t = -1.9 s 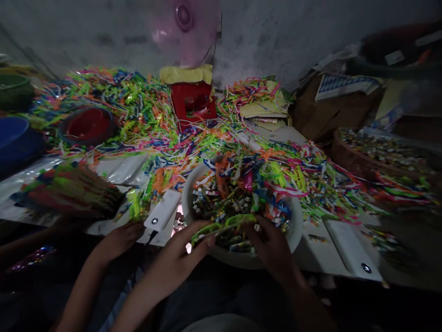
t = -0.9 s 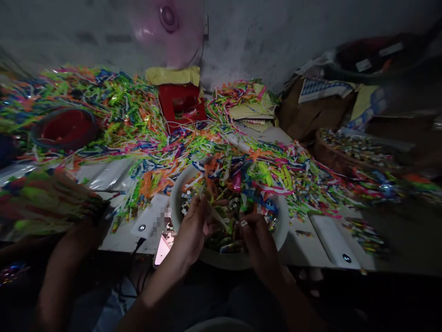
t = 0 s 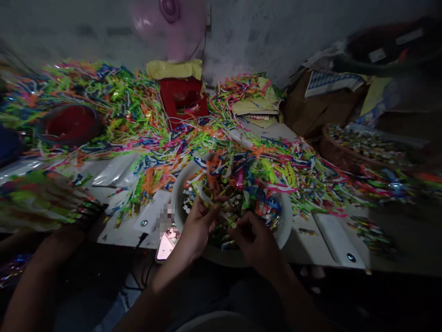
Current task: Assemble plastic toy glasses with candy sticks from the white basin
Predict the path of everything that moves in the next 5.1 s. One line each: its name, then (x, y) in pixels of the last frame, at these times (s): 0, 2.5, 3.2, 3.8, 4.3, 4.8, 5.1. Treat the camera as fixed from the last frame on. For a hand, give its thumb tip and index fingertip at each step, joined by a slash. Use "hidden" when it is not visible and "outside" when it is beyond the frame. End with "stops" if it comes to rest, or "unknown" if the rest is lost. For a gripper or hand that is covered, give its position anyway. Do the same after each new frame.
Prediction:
green and white toy glasses: (213, 204) (216, 203) (172, 208) hidden hidden hidden hidden
wrapped candy stick: (233, 228) (234, 226) (205, 234) hidden hidden hidden hidden
wrapped candy stick: hidden hidden hidden (205, 235) (210, 238) (211, 238) (250, 220)
right hand: (231, 228)/(238, 230) (232, 228)/(231, 226) (214, 238)/(212, 238) (213, 242)/(209, 234) (217, 245)/(213, 239) (218, 248)/(214, 240) (240, 225)/(238, 223)

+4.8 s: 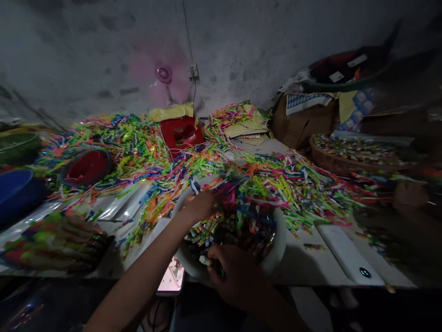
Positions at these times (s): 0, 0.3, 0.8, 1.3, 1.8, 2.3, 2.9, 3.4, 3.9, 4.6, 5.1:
green and white toy glasses: hidden hidden hidden (212, 238) (198, 223) (196, 224) (203, 230) (142, 197) hidden hidden hidden
blue and white toy glasses: hidden hidden hidden hidden hidden hidden hidden hidden hidden (202, 210) (190, 220)
blue and white toy glasses: hidden (212, 191) (201, 193) stops
wrapped candy stick: (206, 261) (239, 238) (244, 231) (249, 240) (232, 233) (221, 240) (220, 240) hidden hidden hidden hidden
wrapped candy stick: hidden hidden hidden hidden hidden hidden hidden hidden (218, 250) (222, 235) (224, 237)
left hand: (219, 208)/(223, 204) (208, 209)/(199, 213) (191, 229)/(198, 216) (212, 244)/(209, 224) (203, 219)/(206, 221) (205, 224)/(201, 212) (214, 233)/(215, 224) (150, 201)/(138, 192) (196, 209)/(198, 203) (209, 220)/(209, 220) (206, 224)/(204, 224)
right hand: (212, 270)/(209, 263) (230, 244)/(228, 242) (235, 228)/(232, 237) (232, 232)/(232, 235) (228, 234)/(232, 228) (225, 244)/(223, 241) (220, 246)/(222, 256) (211, 264)/(214, 265) (220, 253)/(217, 251) (224, 246)/(221, 239) (227, 244)/(224, 238)

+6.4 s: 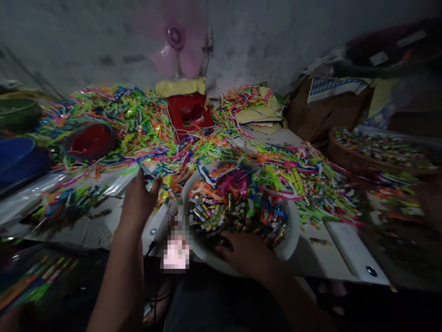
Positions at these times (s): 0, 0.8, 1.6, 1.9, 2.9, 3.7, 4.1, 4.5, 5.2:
orange and white toy glasses: hidden (211, 203) (212, 206) (212, 206) (172, 188) hidden hidden hidden hidden
blue and white toy glasses: (222, 174) (222, 174) (222, 174) (222, 174) (222, 174) (213, 182) (209, 218) (248, 223) (205, 204)
left hand: (161, 179)/(151, 173) (216, 200)/(212, 199) (222, 208)/(222, 204) (225, 213)/(224, 208) (178, 191)/(174, 175) (221, 197)/(223, 180) (211, 199)/(211, 198) (250, 243)/(246, 224) (225, 209)/(223, 203)
right hand: (217, 248)/(219, 238) (238, 230)/(236, 230) (236, 234)/(236, 233) (234, 231)/(232, 228) (238, 253)/(229, 244) (235, 237)/(233, 233) (248, 229)/(241, 224) (254, 220)/(253, 218) (243, 231)/(246, 228)

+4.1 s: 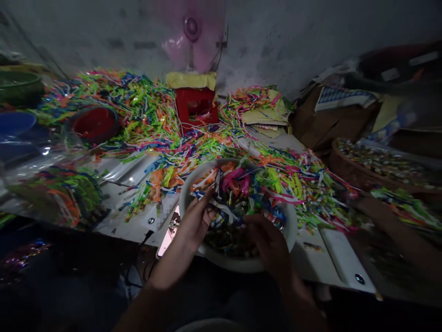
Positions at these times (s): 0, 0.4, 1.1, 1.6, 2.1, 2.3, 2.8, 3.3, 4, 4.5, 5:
blue and white toy glasses: (220, 208) (254, 218) (214, 196) (212, 197) (212, 197) (210, 198) (210, 198) (220, 206) (160, 167) hidden hidden
wrapped candy stick: hidden hidden (256, 224) (237, 223) (239, 224) (239, 224) (238, 222) (238, 224) hidden hidden hidden
left hand: (216, 193)/(215, 192) (250, 239)/(247, 221) (229, 205)/(226, 199) (228, 204)/(221, 192) (229, 205)/(222, 190) (227, 205)/(221, 194) (229, 205)/(222, 197) (234, 210)/(227, 205) (178, 176)/(169, 161) (218, 190)/(219, 185) (219, 196)/(218, 192)
right hand: (249, 226)/(242, 221) (256, 218)/(254, 217) (244, 227)/(246, 225) (238, 230)/(237, 226) (243, 228)/(235, 224) (243, 230)/(236, 224) (241, 228)/(236, 220) (238, 231)/(234, 228) (228, 239)/(229, 231) (232, 246)/(221, 238) (221, 244)/(220, 245)

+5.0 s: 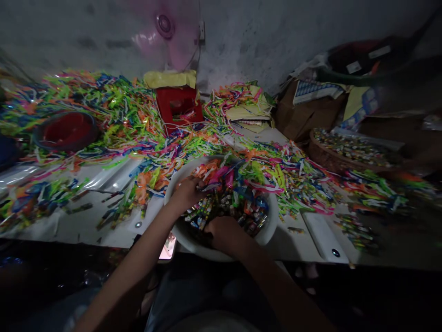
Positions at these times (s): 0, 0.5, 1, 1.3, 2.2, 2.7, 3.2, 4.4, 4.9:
blue and white toy glasses: (199, 187) (194, 194) (186, 186) (184, 187) (193, 194) (197, 203) (173, 198) hidden hidden
wrapped candy stick: hidden hidden (231, 213) (228, 208) (213, 211) (214, 215) hidden hidden hidden
left hand: (205, 192)/(203, 189) (202, 193)/(203, 186) (201, 193)/(199, 186) (202, 197)/(197, 185) (208, 203)/(205, 196) (209, 209)/(209, 204) (183, 201)/(183, 194) unknown
right hand: (208, 238)/(208, 239) (220, 222)/(217, 220) (232, 214)/(237, 214) (223, 214)/(224, 207) (216, 218)/(215, 213) (218, 221)/(217, 217) (209, 229)/(208, 222) (207, 232)/(204, 232) (206, 234)/(204, 235)

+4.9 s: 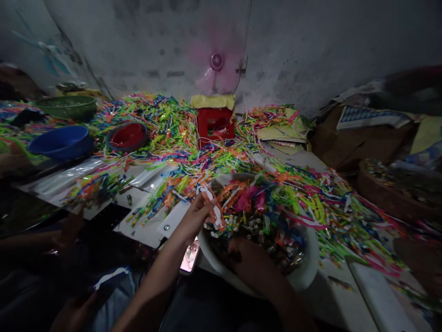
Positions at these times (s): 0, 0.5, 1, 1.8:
orange and white toy glasses: (213, 207) (222, 215) (242, 215) (217, 209)
left hand: (219, 201)/(214, 201) (224, 214)/(223, 210) (238, 230)/(236, 220) (229, 211)/(227, 212)
right hand: (231, 257)/(230, 257) (246, 236)/(248, 234) (246, 233)/(241, 218) (247, 229)/(244, 226)

